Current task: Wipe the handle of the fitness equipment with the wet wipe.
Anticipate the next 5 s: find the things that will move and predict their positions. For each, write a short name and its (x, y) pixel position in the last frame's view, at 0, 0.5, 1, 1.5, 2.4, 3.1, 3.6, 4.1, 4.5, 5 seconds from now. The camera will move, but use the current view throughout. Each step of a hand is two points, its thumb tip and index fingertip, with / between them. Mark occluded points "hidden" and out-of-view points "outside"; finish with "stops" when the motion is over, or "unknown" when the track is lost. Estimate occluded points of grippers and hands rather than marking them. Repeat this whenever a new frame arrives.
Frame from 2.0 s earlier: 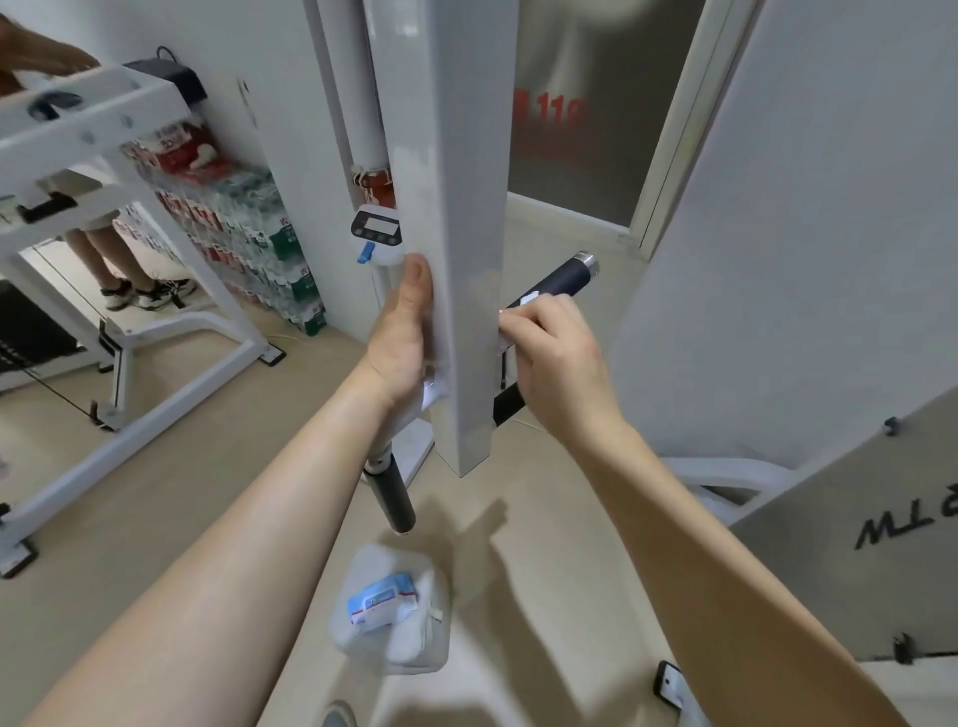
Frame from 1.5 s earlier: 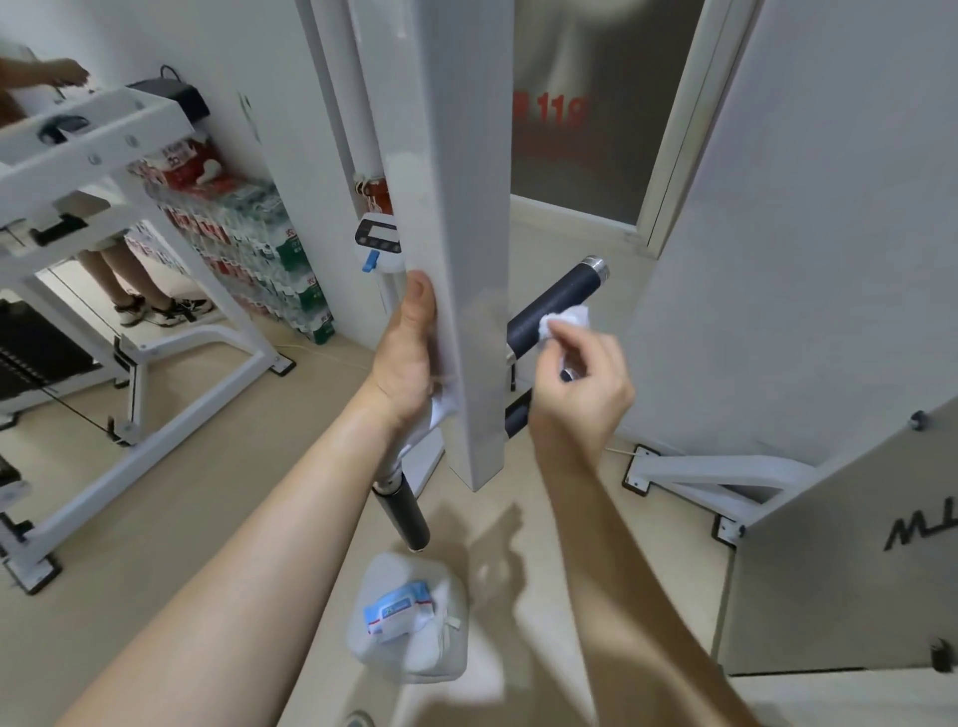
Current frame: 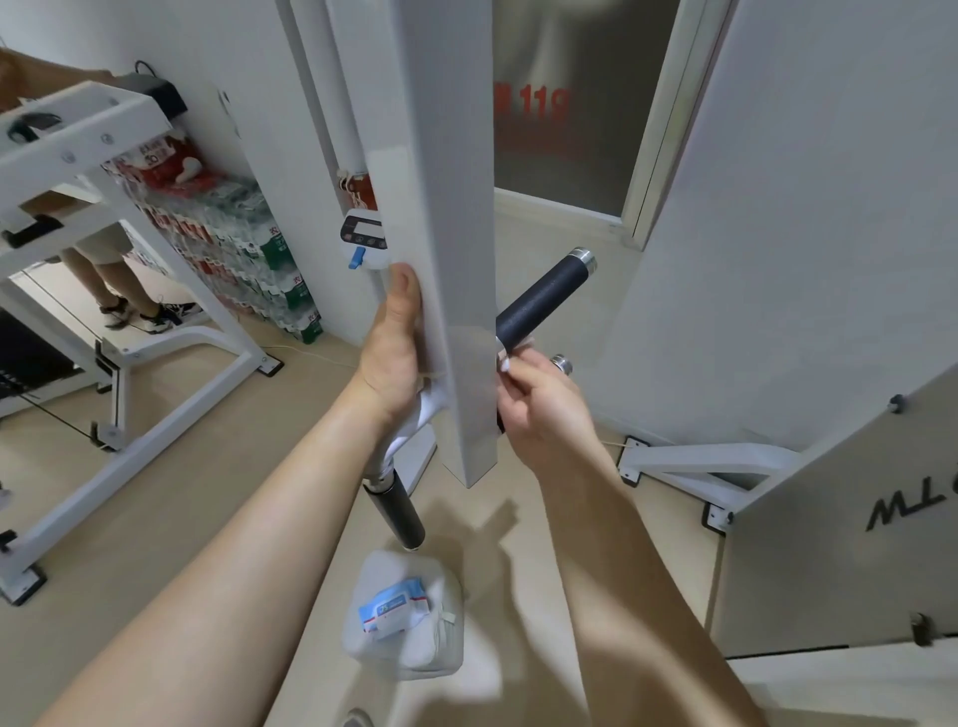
white wet wipe: (504, 361) (543, 266) (510, 304) (503, 330) (668, 504) (696, 524) (640, 506) (551, 429) (534, 397) (520, 395)
left hand: (413, 274)/(475, 277) (407, 257)/(470, 285) (419, 254)/(476, 288) (421, 255)/(477, 295) (635, 490)/(647, 489) (670, 494)/(693, 539) (632, 514)/(629, 510) (566, 469)/(570, 465) (542, 429)/(546, 434) (555, 477)/(563, 474)
right hand: (497, 367)/(495, 340) (579, 284)/(554, 274) (553, 313)/(519, 305) (541, 347)/(508, 335) (682, 512)/(694, 461) (731, 483)/(711, 490) (658, 425)/(650, 440) (529, 357)/(524, 356) (588, 383)/(587, 359) (514, 379)/(511, 383)

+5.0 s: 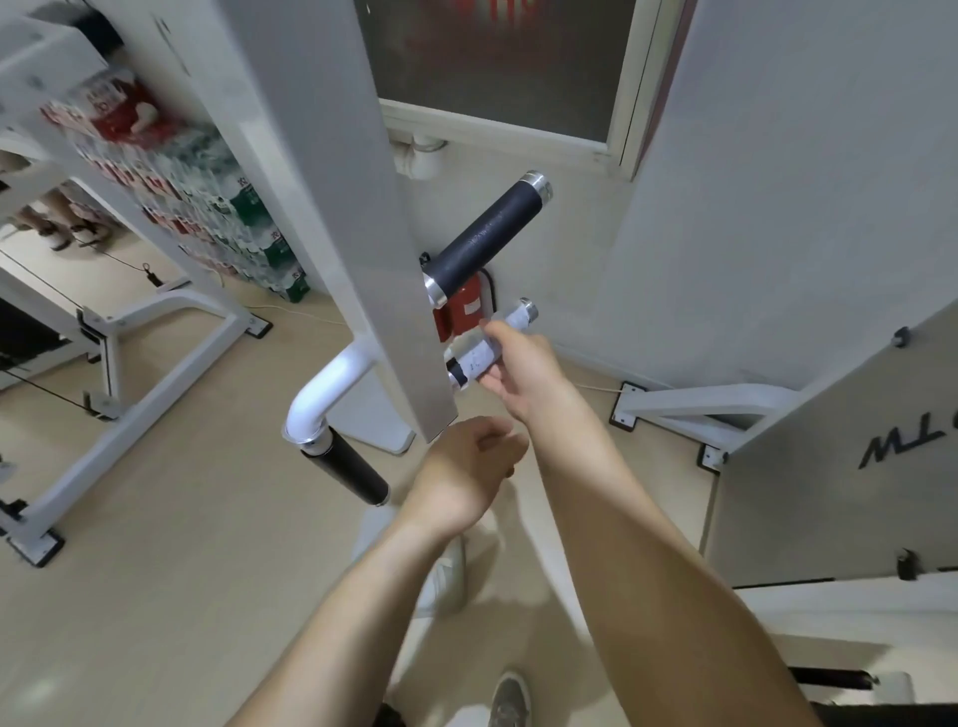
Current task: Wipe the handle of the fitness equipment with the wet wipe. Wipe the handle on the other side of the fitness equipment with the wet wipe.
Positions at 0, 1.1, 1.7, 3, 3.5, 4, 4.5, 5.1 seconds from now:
white wet wipe: (488, 348) (493, 337) (469, 358) (471, 359) (463, 355) (576, 311) (600, 702) hidden
left hand: (518, 435)/(527, 432) (438, 316)/(359, 336) (433, 319)/(354, 339) (435, 325)/(350, 339) (420, 322)/(333, 325) (429, 337)/(351, 331) (575, 691)/(575, 686) outside
right hand: (480, 331)/(479, 335) (469, 308)/(464, 318) (441, 332)/(432, 332) (437, 337)/(436, 344) (430, 334)/(437, 342) (601, 288)/(596, 301) (635, 658)/(596, 633) unknown

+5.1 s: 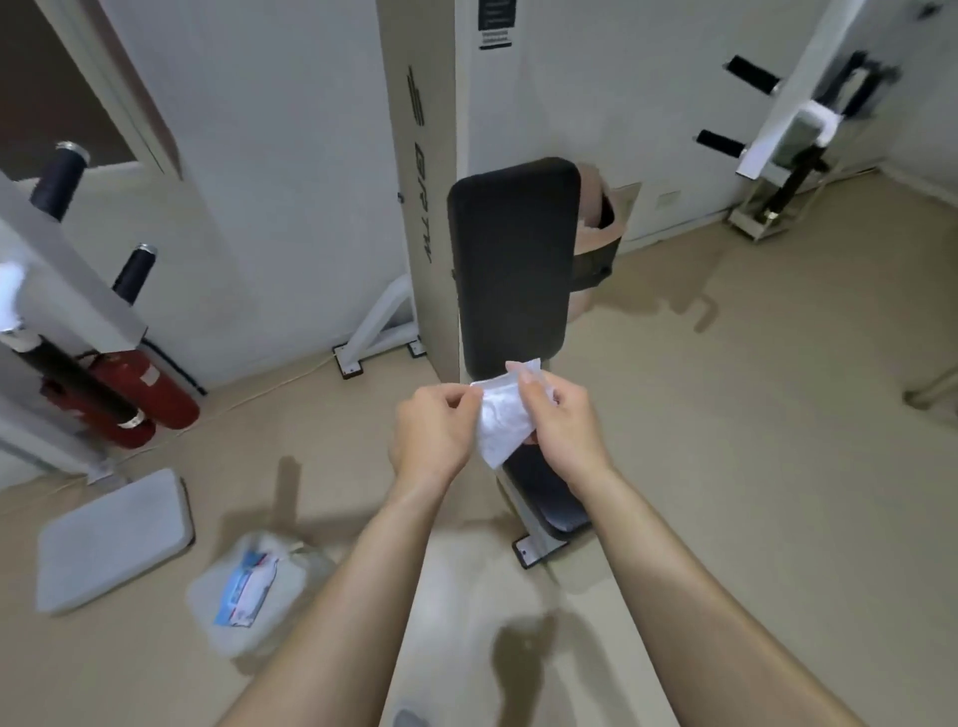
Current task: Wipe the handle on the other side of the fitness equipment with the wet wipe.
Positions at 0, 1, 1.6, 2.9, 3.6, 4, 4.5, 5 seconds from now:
white wet wipe: (504, 414) (868, 313) (850, 182) (806, 160) (779, 185) (789, 171) (782, 176) (776, 191)
left hand: (472, 392)/(476, 425) (853, 265)/(871, 271) (820, 161)/(827, 166) (829, 109)/(818, 128) (832, 113)/(809, 118) (832, 115)/(813, 129) (828, 114)/(813, 125) (827, 115)/(812, 120)
right hand: (522, 372)/(500, 371) (880, 305)/(859, 310) (879, 194)/(865, 198) (791, 164)/(794, 157) (778, 178)/(783, 192) (781, 171)/(792, 175) (776, 175)/(787, 182) (773, 185)/(779, 196)

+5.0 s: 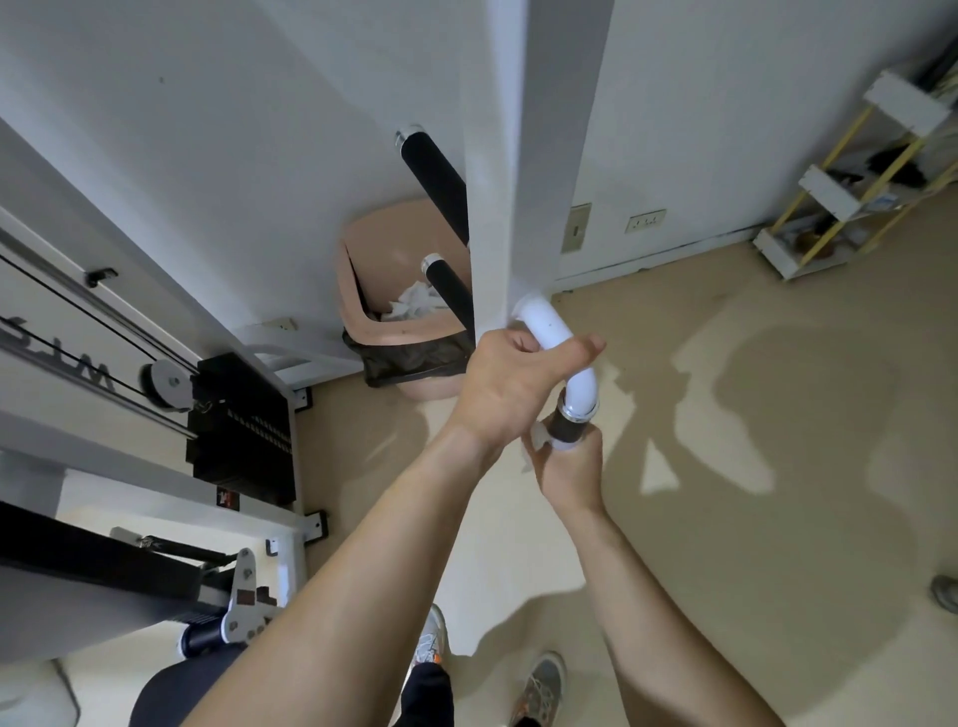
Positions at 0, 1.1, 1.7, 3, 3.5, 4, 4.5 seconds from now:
white wet wipe: (539, 438) (376, 470) (306, 379) (326, 310) (419, 281) (422, 280) (440, 285)
left hand: (598, 340)/(528, 367) (378, 433)/(377, 428) (322, 360)/(319, 338) (404, 235)/(375, 273) unknown
right hand: (530, 426)/(545, 449) (398, 414)/(374, 438) (373, 360)/(362, 349) (364, 322)/(367, 309) (422, 311)/(434, 293) (434, 340)/(418, 326) (488, 299)/(563, 277)

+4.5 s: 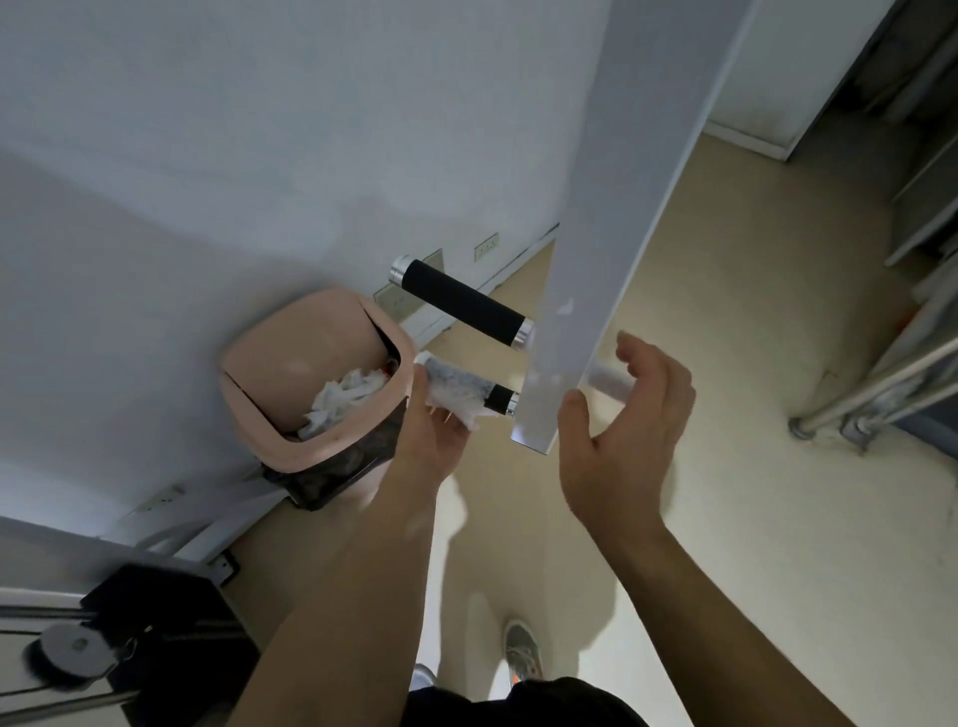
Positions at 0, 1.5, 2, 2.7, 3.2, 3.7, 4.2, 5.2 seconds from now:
white wet wipe: (455, 388) (460, 359) (471, 364) (466, 370) (454, 368) (471, 363) (480, 371) (488, 429)
left hand: (426, 364)/(460, 378) (453, 330)/(440, 345) (462, 340)/(451, 351) (462, 345)/(455, 363) (444, 328)/(435, 351) (465, 333)/(457, 350) (474, 338)/(468, 353) (457, 396)/(457, 429)
right hand: (575, 391)/(618, 347) (526, 294)/(593, 283) (533, 304)/(597, 299) (530, 302)/(594, 298) (526, 304)/(593, 294) (531, 300)/(598, 292) (533, 305)/(596, 301) (529, 321)/(590, 314)

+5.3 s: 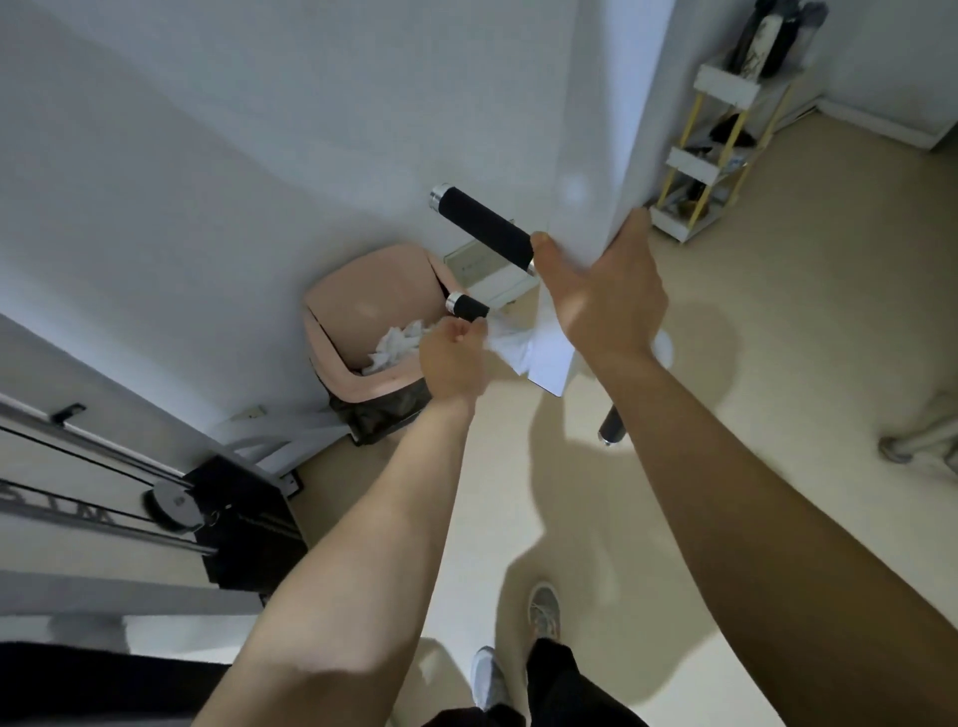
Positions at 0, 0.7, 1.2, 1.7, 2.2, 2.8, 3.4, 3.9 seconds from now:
white wet wipe: (509, 343) (454, 341) (475, 247) (495, 231) (489, 226) (487, 223) (488, 214) (502, 211)
left hand: (479, 320)/(476, 341) (505, 254)/(477, 266) (495, 173)/(511, 137) (511, 149)/(492, 109) (458, 182)/(503, 216) (493, 232)/(510, 232) (440, 204)/(473, 204) (487, 156)/(487, 190)
right hand: (542, 230)/(605, 233) (480, 328)/(466, 312) (491, 283)/(482, 254) (481, 316)/(467, 310) (554, 228)/(646, 173) (553, 249)/(600, 225) (555, 256)/(598, 223) (546, 232)/(603, 232)

